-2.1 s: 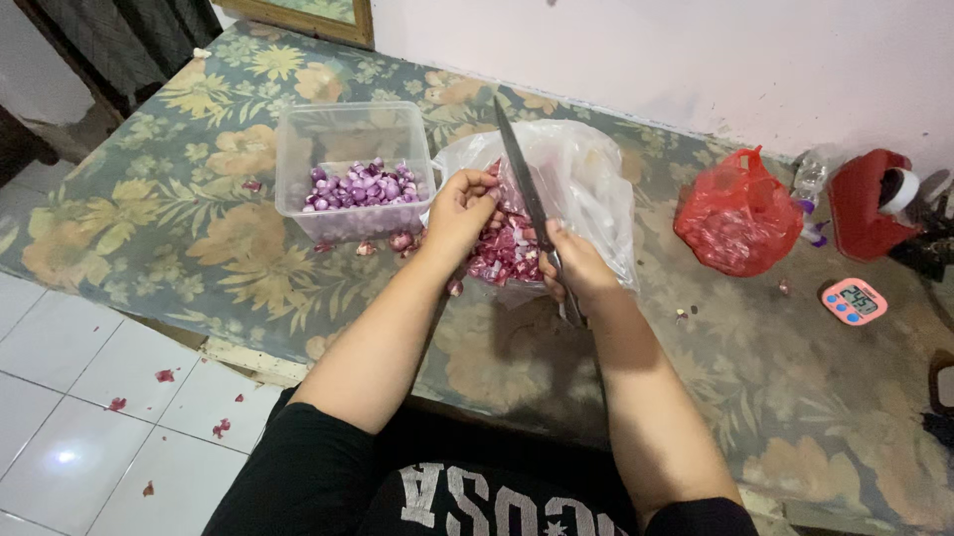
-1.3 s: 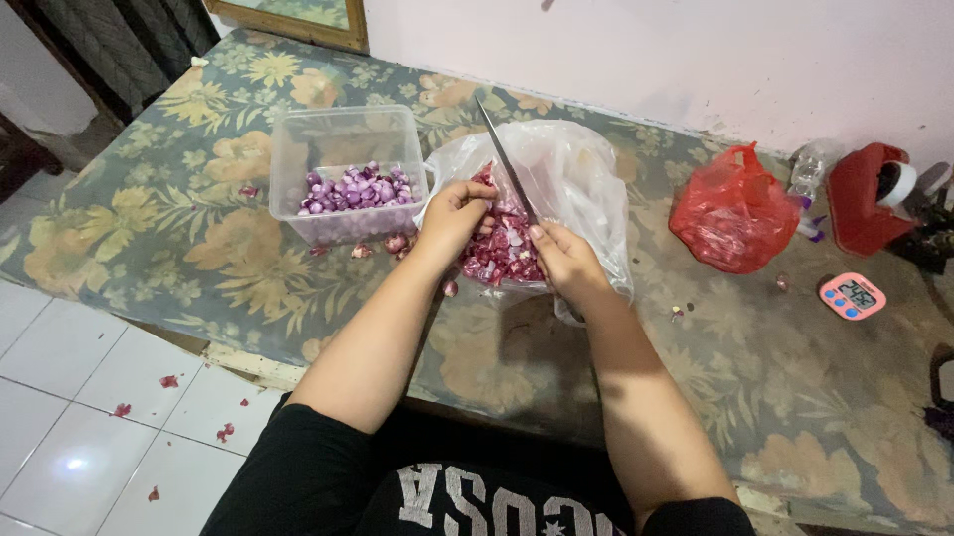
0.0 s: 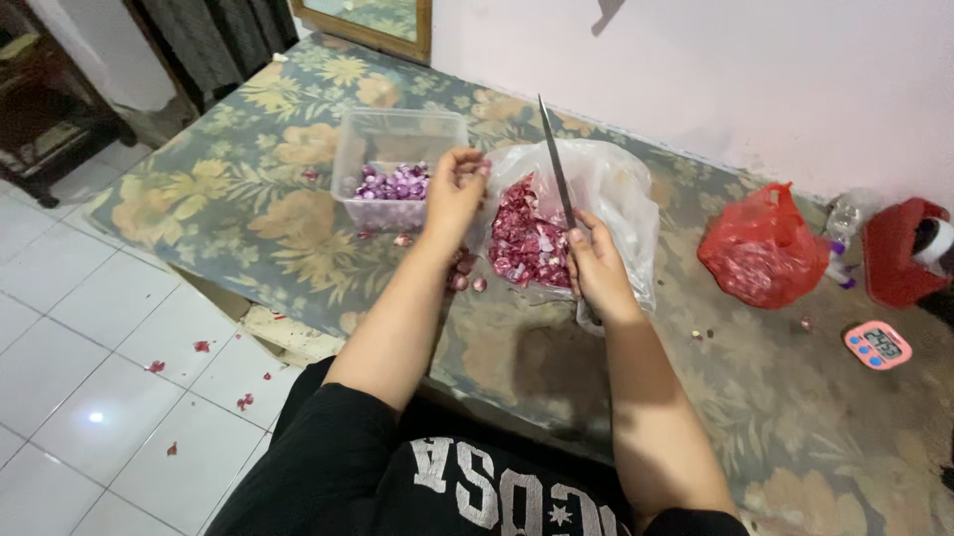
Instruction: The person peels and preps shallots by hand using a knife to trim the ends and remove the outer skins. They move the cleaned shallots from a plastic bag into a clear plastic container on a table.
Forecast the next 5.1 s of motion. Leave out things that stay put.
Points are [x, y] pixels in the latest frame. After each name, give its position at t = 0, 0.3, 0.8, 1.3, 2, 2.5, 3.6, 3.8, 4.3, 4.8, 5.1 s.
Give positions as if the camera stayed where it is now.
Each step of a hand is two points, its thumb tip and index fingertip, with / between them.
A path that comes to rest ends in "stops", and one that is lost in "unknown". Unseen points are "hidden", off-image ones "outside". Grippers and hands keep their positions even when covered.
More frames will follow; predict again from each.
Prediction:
large kitchen knife: [566, 208] [571, 208] [573, 212] [580, 215] [591, 209] [591, 204] [602, 188] [583, 192] [571, 190] [571, 191] [554, 202]
small purple shallot: [484, 167] [418, 183] hidden hidden hidden hidden hidden hidden hidden hidden hidden
small purple shallot: hidden hidden hidden [438, 248] [565, 245] [564, 231] [539, 222] [556, 225] [549, 236] [541, 225] [528, 201]
left hand: [484, 172]/[477, 158] [418, 163]/[412, 146] [438, 258]/[435, 246] [440, 254]/[428, 245] [567, 260]/[562, 239] [568, 247]/[561, 228] [538, 226]/[544, 221] [546, 230]/[550, 221] [547, 243]/[552, 231] [543, 226]/[534, 220] [530, 204]/[526, 196]
right hand: [576, 232]/[571, 213] [578, 232]/[574, 213] [579, 230]/[575, 217] [583, 233]/[581, 219] [581, 235]/[570, 245] [576, 229]/[572, 228] [578, 231]/[574, 222] [575, 232]/[562, 226] [559, 243]/[556, 208] [555, 243]/[555, 209] [553, 245]/[556, 217]

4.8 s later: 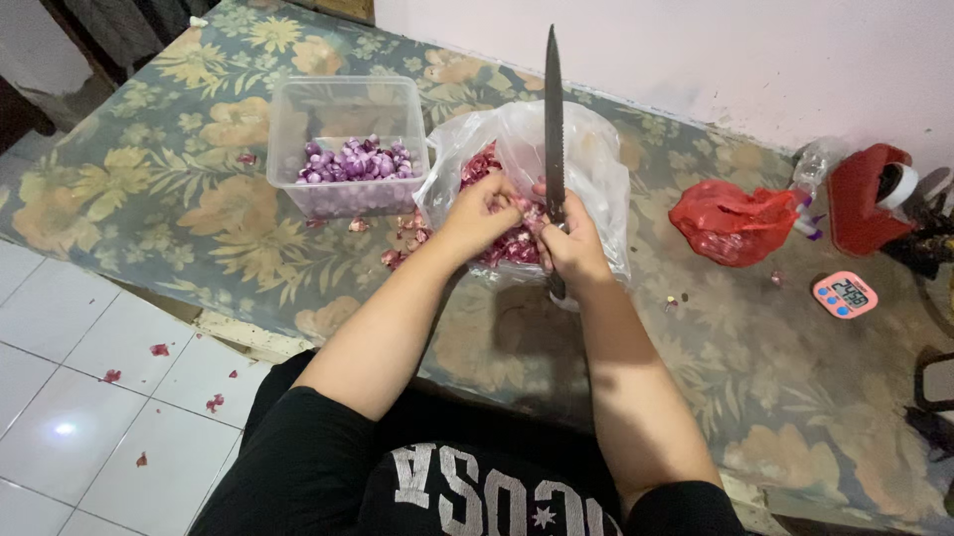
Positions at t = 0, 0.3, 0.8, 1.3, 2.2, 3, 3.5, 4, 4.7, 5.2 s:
large kitchen knife: [555, 170] [536, 182] [540, 176] [542, 169] [525, 186] [531, 175] [559, 168] [555, 177] [560, 177] [525, 183]
small purple shallot: [523, 207] [507, 181] [500, 179] [504, 174] [517, 189] [528, 198] [532, 199] [533, 204] [511, 184] [514, 182]
left hand: [525, 208]/[515, 202] [510, 185]/[505, 175] [502, 183]/[497, 175] [504, 179]/[505, 166] [517, 197]/[511, 183] [528, 208]/[521, 193] [524, 202]/[532, 190] [532, 223]/[537, 189] [515, 200]/[519, 170] [514, 192]/[513, 172]
right hand: [539, 227]/[538, 190] [537, 228]/[538, 197] [556, 203]/[543, 193] [557, 202]/[544, 188] [538, 215]/[534, 188] [546, 209]/[537, 194] [583, 183]/[567, 241] [575, 196]/[553, 207] [573, 200]/[555, 202] [541, 218]/[537, 193]

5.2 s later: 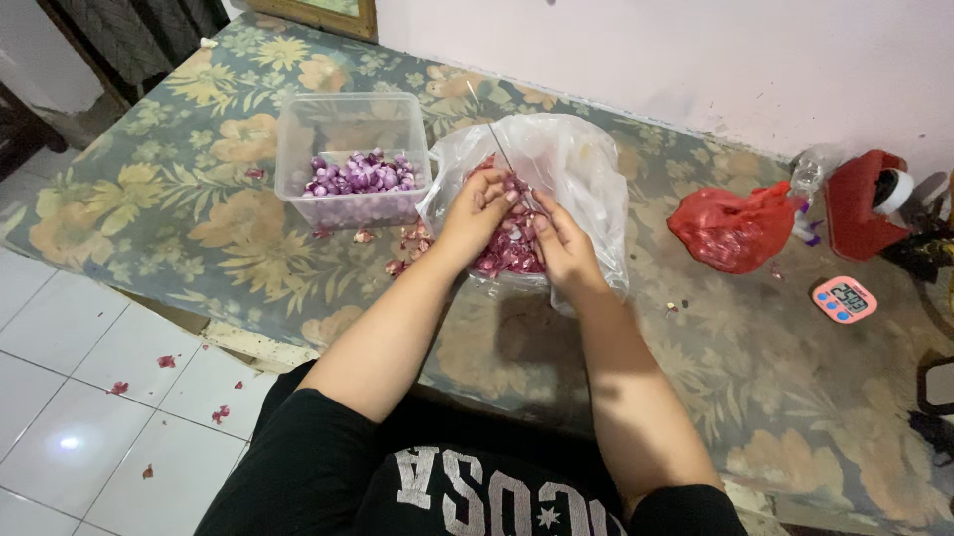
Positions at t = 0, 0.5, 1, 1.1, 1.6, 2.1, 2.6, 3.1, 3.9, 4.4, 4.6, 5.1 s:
large kitchen knife: [522, 188] [527, 186] [532, 182] [537, 177] [535, 177] [541, 175] [549, 174] [559, 174] [534, 192] [521, 188] stops
small purple shallot: [511, 186] [521, 196] [528, 204] [531, 207] [524, 205] [528, 208] [523, 207] [531, 202] [505, 183] [509, 183] [514, 189] [519, 198]
left hand: [511, 196]/[510, 177] [520, 205]/[521, 194] [526, 213]/[528, 202] [529, 215]/[530, 200] [528, 209]/[527, 194] [529, 214]/[529, 199] [517, 199]/[529, 199] [529, 221]/[527, 187] [499, 187]/[510, 175] [501, 183]/[512, 179] [506, 189]/[513, 195] [518, 205]/[514, 196]
right hand: [538, 222]/[534, 197] [540, 222]/[537, 200] [542, 221]/[542, 207] [546, 217]/[543, 213] [549, 215]/[539, 209] [548, 217]/[537, 209] [572, 202]/[544, 209] [577, 198]/[558, 208] [546, 211]/[534, 205] [539, 219]/[538, 192] stops

